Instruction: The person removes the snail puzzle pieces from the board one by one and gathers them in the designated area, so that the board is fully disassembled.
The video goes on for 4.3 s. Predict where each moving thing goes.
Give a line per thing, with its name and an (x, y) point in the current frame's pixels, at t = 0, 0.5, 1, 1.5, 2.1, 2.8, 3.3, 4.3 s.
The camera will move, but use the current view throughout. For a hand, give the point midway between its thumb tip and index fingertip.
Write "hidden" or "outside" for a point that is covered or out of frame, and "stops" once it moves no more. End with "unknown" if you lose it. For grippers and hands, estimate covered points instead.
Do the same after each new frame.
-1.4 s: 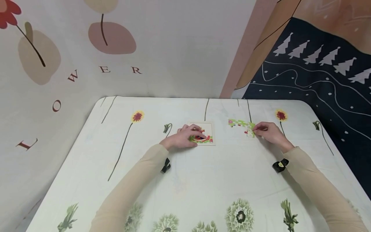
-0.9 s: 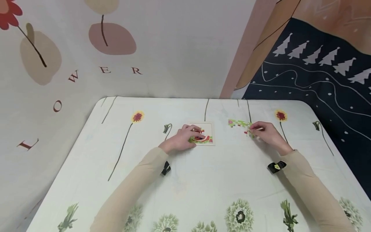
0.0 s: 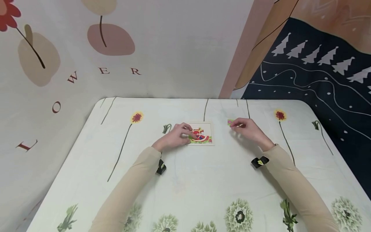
right hand: (227, 127) (218, 127) (209, 129) (202, 130) (200, 131) (199, 131) (199, 130) (204, 127)

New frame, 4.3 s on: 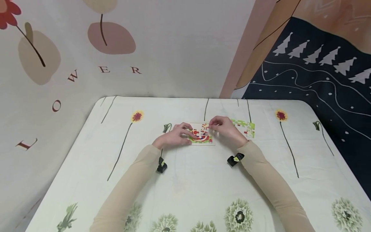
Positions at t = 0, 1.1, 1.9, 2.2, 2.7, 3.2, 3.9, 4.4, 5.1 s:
snail head puzzle piece: (205, 128) (224, 125) (235, 127) (238, 129) (240, 130) stops
right hand: (205, 126) (225, 123) (235, 125) (238, 126) (240, 127) (240, 128) (239, 129) (236, 130) (218, 128)

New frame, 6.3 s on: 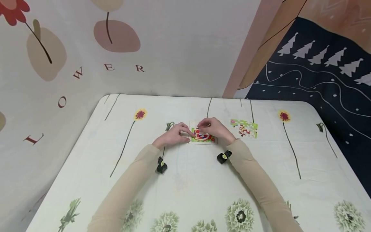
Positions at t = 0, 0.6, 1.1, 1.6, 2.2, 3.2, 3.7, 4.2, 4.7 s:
red shell and green edge puzzle piece: (195, 131) (195, 131) (196, 130) (196, 131) (199, 129) (216, 129) (224, 128) (232, 128) (234, 128)
right hand: (194, 129) (193, 129) (193, 128) (193, 128) (198, 126) (214, 126) (222, 125) (229, 125) (231, 126)

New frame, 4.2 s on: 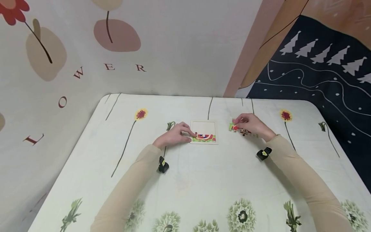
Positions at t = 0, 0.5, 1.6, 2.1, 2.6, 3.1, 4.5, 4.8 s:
left hand: (188, 139) (188, 139) (188, 139) (188, 139) (190, 139) (196, 137) stops
right hand: (231, 124) (233, 125) (232, 127) (228, 124) (219, 131) (210, 135) stops

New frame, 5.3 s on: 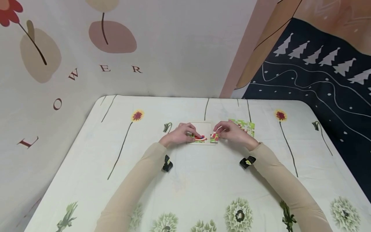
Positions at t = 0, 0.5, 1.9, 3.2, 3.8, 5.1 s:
green and red corner puzzle piece: (214, 138) (221, 138) (243, 139) (250, 142) stops
right hand: (212, 133) (218, 134) (241, 135) (249, 138) (239, 133) (208, 134)

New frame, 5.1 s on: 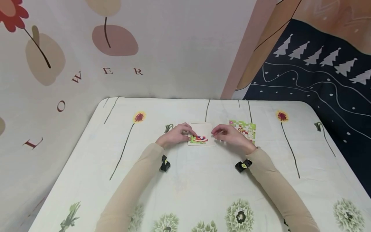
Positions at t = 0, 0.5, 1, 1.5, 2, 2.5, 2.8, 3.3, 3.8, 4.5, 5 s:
red striped puzzle piece: (201, 140) (201, 140) (201, 140) (200, 139) (201, 140) (207, 140) (212, 139) (219, 139) (228, 139) (238, 139) (240, 140)
right hand: (209, 135) (202, 137) (201, 138) (200, 137) (200, 137) (206, 136) (211, 136) (219, 136) (228, 136) (238, 137) (240, 138)

